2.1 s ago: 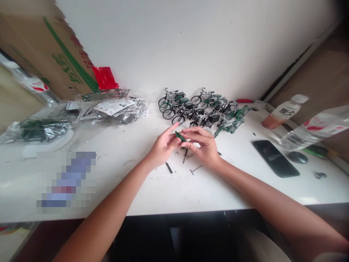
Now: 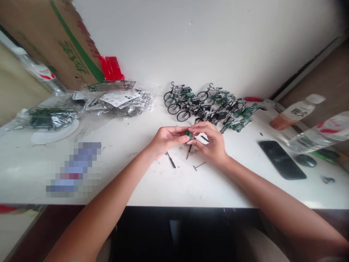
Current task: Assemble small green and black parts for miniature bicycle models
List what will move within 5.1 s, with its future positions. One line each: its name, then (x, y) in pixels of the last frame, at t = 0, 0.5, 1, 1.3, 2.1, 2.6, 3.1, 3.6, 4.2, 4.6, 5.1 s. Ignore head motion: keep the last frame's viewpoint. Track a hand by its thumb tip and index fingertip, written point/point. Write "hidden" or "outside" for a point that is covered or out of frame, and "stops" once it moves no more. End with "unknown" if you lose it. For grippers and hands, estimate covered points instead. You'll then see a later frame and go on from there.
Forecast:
green miniature pannier bag: (190, 135) (190, 135) (189, 132) (190, 132) (195, 139) (199, 135) (200, 137) (199, 133) (201, 138) (200, 134) (195, 132)
left hand: (190, 139)/(192, 129) (191, 136)/(189, 129) (192, 134)/(188, 129) (191, 135)/(185, 132) (191, 138)/(194, 139) (198, 142)/(196, 138) (197, 144)/(199, 141) (197, 140)/(194, 128) (198, 145)/(200, 141) (196, 141)/(201, 135) (194, 137)/(194, 131)
right hand: (188, 142)/(189, 131) (188, 141)/(189, 130) (189, 139)/(195, 126) (192, 136)/(194, 131) (199, 138)/(201, 141) (202, 137)/(201, 134) (202, 139)/(201, 137) (199, 139)/(200, 130) (201, 142)/(198, 137) (200, 138)/(199, 133) (195, 139)/(197, 129)

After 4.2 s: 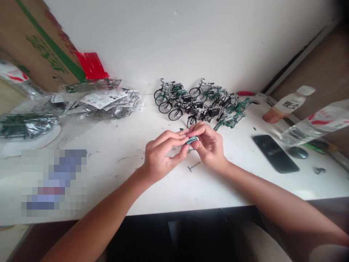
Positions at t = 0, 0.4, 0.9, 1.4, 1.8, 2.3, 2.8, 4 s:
green miniature pannier bag: (192, 140) (191, 136) (186, 133) (189, 139) (189, 141) (180, 132) (182, 131) (243, 116)
left hand: (189, 147)/(191, 144) (187, 144)/(191, 137) (185, 139)/(185, 132) (188, 145)/(187, 143) (189, 146)/(187, 146) (180, 139)/(180, 139) (182, 136)/(183, 133) (176, 134)/(176, 143)
right hand: (192, 145)/(190, 139) (191, 140)/(190, 135) (186, 142)/(187, 130) (193, 139)/(191, 137) (192, 139)/(191, 140) (179, 158)/(180, 125) (184, 137)/(182, 120) (242, 119)/(250, 113)

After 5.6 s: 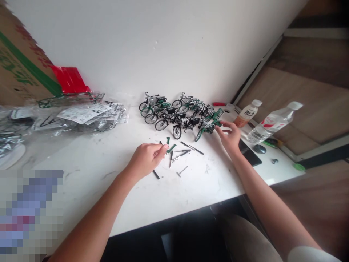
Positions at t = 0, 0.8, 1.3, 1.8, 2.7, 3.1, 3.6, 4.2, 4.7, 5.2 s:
small green plastic part: (172, 148) (172, 148) (169, 150) (178, 137) (177, 136) (171, 141) (172, 141) (173, 142) stops
small green plastic part: (168, 140) (168, 140) (168, 140) (168, 140) (166, 132) hidden hidden hidden hidden hidden
right hand: (216, 127)/(220, 123) (185, 151)/(177, 150) (174, 150)/(168, 149) (185, 137)/(178, 136) (186, 137)/(181, 135) (179, 145)/(176, 141) (178, 145)/(175, 141) (178, 146)/(175, 143) stops

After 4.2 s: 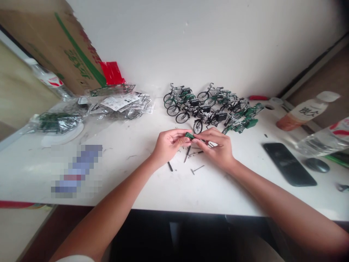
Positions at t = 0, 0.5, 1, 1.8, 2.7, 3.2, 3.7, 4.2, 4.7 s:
small green plastic part: (190, 136) (190, 137) (192, 138) (191, 142) (175, 125) (166, 125) (172, 140) (173, 137) (164, 132)
left hand: (192, 138)/(191, 132) (193, 139)/(191, 131) (193, 137)/(192, 134) (189, 140)/(194, 143) (177, 128)/(177, 126) (170, 128)/(169, 132) (176, 149)/(174, 149) (176, 144)/(174, 146) (171, 135)/(165, 140)
right hand: (195, 141)/(192, 137) (195, 141)/(192, 138) (195, 140)/(194, 138) (194, 146)/(196, 147) (193, 143)/(190, 143) stops

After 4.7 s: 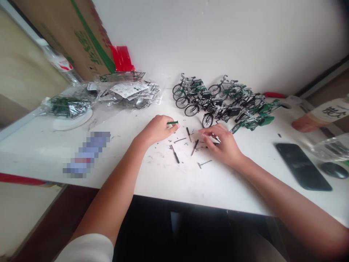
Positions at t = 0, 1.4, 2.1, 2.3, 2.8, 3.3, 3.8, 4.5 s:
small green plastic part: (173, 123) (178, 112) (195, 130) (202, 134) (204, 137) (200, 133) (188, 135) (188, 133)
T-shaped metal rod: (204, 163) (203, 158) (210, 135) (211, 132) (208, 134) (197, 139) (191, 138) (190, 138)
thin black-handled rod: (203, 148) (203, 148) (203, 148) (203, 148) (203, 148) (203, 148) (210, 146) (215, 143)
left hand: (180, 127)/(172, 131) (180, 113)/(183, 117) (198, 134)/(197, 134) (206, 141)/(201, 144) (206, 144)/(204, 147) (206, 141)/(200, 135) (200, 132)/(189, 129) (196, 127)/(189, 126)
right hand: (204, 135)/(200, 134) (199, 159)/(199, 161) (211, 132)/(212, 130) (222, 125)/(224, 126) (216, 129)/(219, 129) (209, 133)/(204, 125) (204, 150)/(202, 146) (206, 143)/(206, 144)

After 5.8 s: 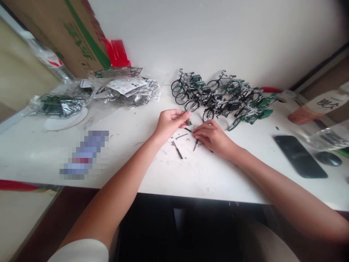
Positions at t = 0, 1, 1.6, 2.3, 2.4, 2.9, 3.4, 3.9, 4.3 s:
small green plastic part: (189, 122) (188, 123) (189, 123) (196, 125) (196, 125) (197, 124) stops
small green plastic part: hidden (185, 112) (187, 113) (189, 115) (189, 115) (189, 116) stops
left hand: (195, 112)/(189, 117) (195, 116)/(186, 116) (192, 118)/(188, 115) (195, 120)/(194, 118) (196, 120)/(194, 119) (197, 119)/(195, 121) (198, 119)/(196, 123) (199, 121)/(194, 122) (201, 122)/(194, 121)
right hand: (196, 137)/(192, 139) (193, 137)/(190, 136) (197, 133)/(196, 134) (202, 127)/(201, 129) (202, 127)/(201, 129) (203, 126)/(202, 128) (203, 126)/(202, 128) stops

